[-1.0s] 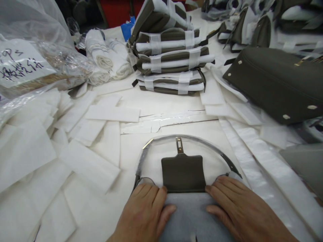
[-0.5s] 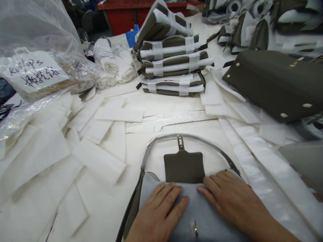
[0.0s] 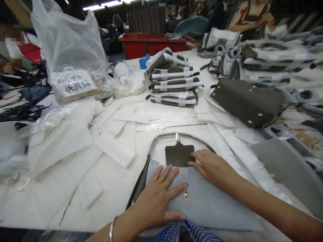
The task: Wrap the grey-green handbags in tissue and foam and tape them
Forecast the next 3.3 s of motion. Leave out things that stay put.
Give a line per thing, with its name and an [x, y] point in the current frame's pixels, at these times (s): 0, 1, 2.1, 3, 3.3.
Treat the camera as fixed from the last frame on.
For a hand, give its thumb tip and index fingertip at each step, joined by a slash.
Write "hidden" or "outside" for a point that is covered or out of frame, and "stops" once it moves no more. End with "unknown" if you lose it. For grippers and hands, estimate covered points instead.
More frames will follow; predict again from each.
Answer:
grey-green handbag: [184, 183] [183, 197] [184, 194] [178, 199] [183, 201]
white foam pad: [115, 149] [115, 149] [115, 149] [112, 149] [160, 175]
translucent tissue sheet: [199, 198] [193, 209] [182, 199] [181, 202] [190, 211]
left hand: [183, 223]/[187, 185] [182, 222]/[181, 197] [181, 232]/[195, 223] [184, 237]/[193, 224] [183, 235]/[193, 225]
right hand: [190, 161]/[191, 158] [196, 200]/[182, 196] [185, 198]/[186, 199] [125, 167]/[118, 148] [197, 196]/[169, 181]

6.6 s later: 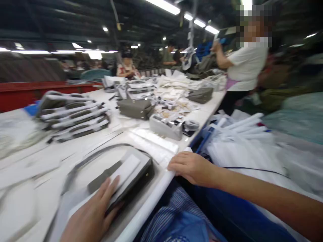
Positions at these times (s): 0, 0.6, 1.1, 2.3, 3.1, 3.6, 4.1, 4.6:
grey-green handbag: [108, 188] [103, 198] [104, 196] [103, 198] [92, 202] [91, 179] [84, 184] [85, 185]
white foam pad: [108, 186] [106, 189] [106, 193] [103, 196] [92, 199] [73, 189] [51, 206] [49, 208]
long white tissue strip: hidden hidden hidden hidden hidden [147, 150] [155, 155] [155, 154]
translucent tissue sheet: [101, 196] [102, 202] [103, 203] [102, 203] [93, 206] [60, 206] [42, 221] [40, 224]
left hand: [114, 202]/[117, 180] [114, 214]/[114, 181] [110, 209]/[120, 184] [114, 201]/[126, 179] [117, 201]/[112, 182] [92, 194]/[70, 176] [78, 207]/[61, 184] [77, 209]/[62, 186]
right hand: [175, 173]/[167, 171] [132, 193]/[130, 194] [136, 184]/[123, 185] [150, 179]/[148, 170] [132, 180]/[128, 172] [149, 148]/[144, 144] [147, 149]/[147, 152] [145, 151]/[146, 153]

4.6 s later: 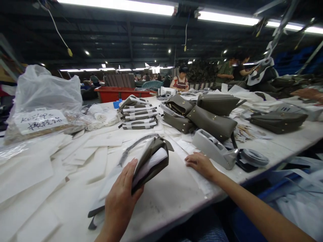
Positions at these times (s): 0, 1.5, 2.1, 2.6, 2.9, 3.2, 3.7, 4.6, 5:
grey-green handbag: [142, 168] [142, 175] [147, 189] [149, 186] [147, 184] [142, 181] [143, 180] [142, 176] [143, 177]
white foam pad: [124, 171] [139, 172] [149, 189] [149, 186] [148, 183] [144, 180] [144, 177] [142, 172] [145, 174]
long white tissue strip: [197, 171] [191, 180] [169, 161] [166, 158] [158, 150] [160, 167] [184, 194] [174, 186] [172, 197]
translucent tissue sheet: [119, 179] [137, 177] [148, 193] [149, 191] [148, 188] [142, 184] [142, 183] [142, 179] [143, 180]
left hand: [133, 183]/[134, 161] [144, 186]/[153, 169] [163, 200]/[167, 186] [163, 199]/[167, 184] [159, 195]/[165, 181] [154, 189]/[162, 177] [152, 191]/[160, 173] [149, 189]/[157, 172] [153, 185]/[160, 171]
right hand: [187, 163]/[186, 165] [168, 186]/[162, 185] [155, 154]/[159, 154] [155, 152]/[158, 153] [157, 151]/[157, 140] [169, 168]/[161, 152] [198, 175]/[194, 182] [192, 214]/[187, 214] [180, 171]/[171, 166]

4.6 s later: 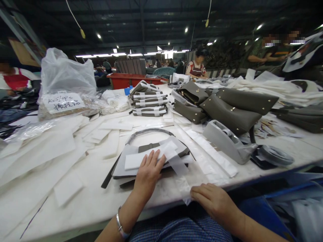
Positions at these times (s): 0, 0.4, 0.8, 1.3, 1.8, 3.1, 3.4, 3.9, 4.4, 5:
long white tissue strip: [180, 171] [178, 180] [164, 139] [162, 132] [173, 161] [173, 165] [174, 167] stops
left hand: [156, 170]/[164, 157] [160, 167]/[168, 156] [164, 167]/[168, 157] [158, 168]/[164, 158] [155, 166]/[164, 157] [168, 167]/[169, 157] [167, 167]/[169, 157] [170, 169]/[174, 160] stops
right hand: [196, 198]/[191, 196] [188, 158]/[179, 152] [160, 140]/[154, 130] [158, 126]/[157, 127] [176, 161]/[163, 158] [178, 169]/[170, 156] [178, 165]/[170, 160] [177, 164]/[173, 163] [162, 146]/[163, 148] [182, 172]/[175, 160]

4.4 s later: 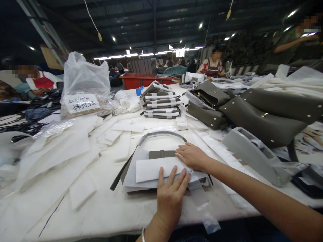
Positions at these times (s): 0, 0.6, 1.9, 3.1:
long white tissue strip: [194, 182] [194, 183] [196, 198] [191, 174]
right hand: [176, 155]/[176, 156] [202, 191]/[194, 175] [215, 232]/[203, 226] [184, 163]/[185, 164]

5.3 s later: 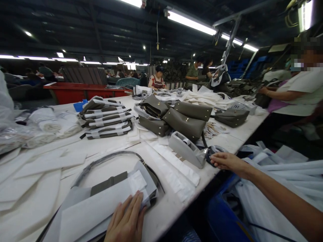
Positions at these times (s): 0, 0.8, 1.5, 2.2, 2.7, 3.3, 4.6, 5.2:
grey-green handbag: [108, 202] [103, 208] [105, 206] [105, 205] [105, 204] [107, 205] [112, 200] [110, 201]
white foam pad: [103, 205] [103, 207] [108, 205] [108, 203] [107, 204] [108, 203] [113, 198] [111, 199]
long white tissue strip: [141, 186] [139, 187] [140, 190] [138, 187] [134, 188] [136, 190] [137, 195] [138, 193]
piece of clear tape: [208, 157] [200, 160] [132, 183] [132, 182] [134, 184] [134, 184] [134, 184] [135, 180]
translucent tissue sheet: [101, 210] [97, 215] [103, 213] [104, 212] [104, 210] [105, 211] [112, 204] [110, 202]
left hand: [140, 207]/[143, 192] [140, 208]/[140, 194] [138, 207]/[140, 194] [136, 209]/[139, 195] [138, 207]/[139, 195] [139, 208]/[140, 195] [86, 239]/[97, 213] outside/[97, 213]
right hand: [209, 157]/[210, 160] [203, 167]/[201, 167] [136, 181]/[137, 180] [135, 183]/[134, 174] [127, 164]/[128, 163] [127, 173]/[127, 171] outside outside/[122, 234]

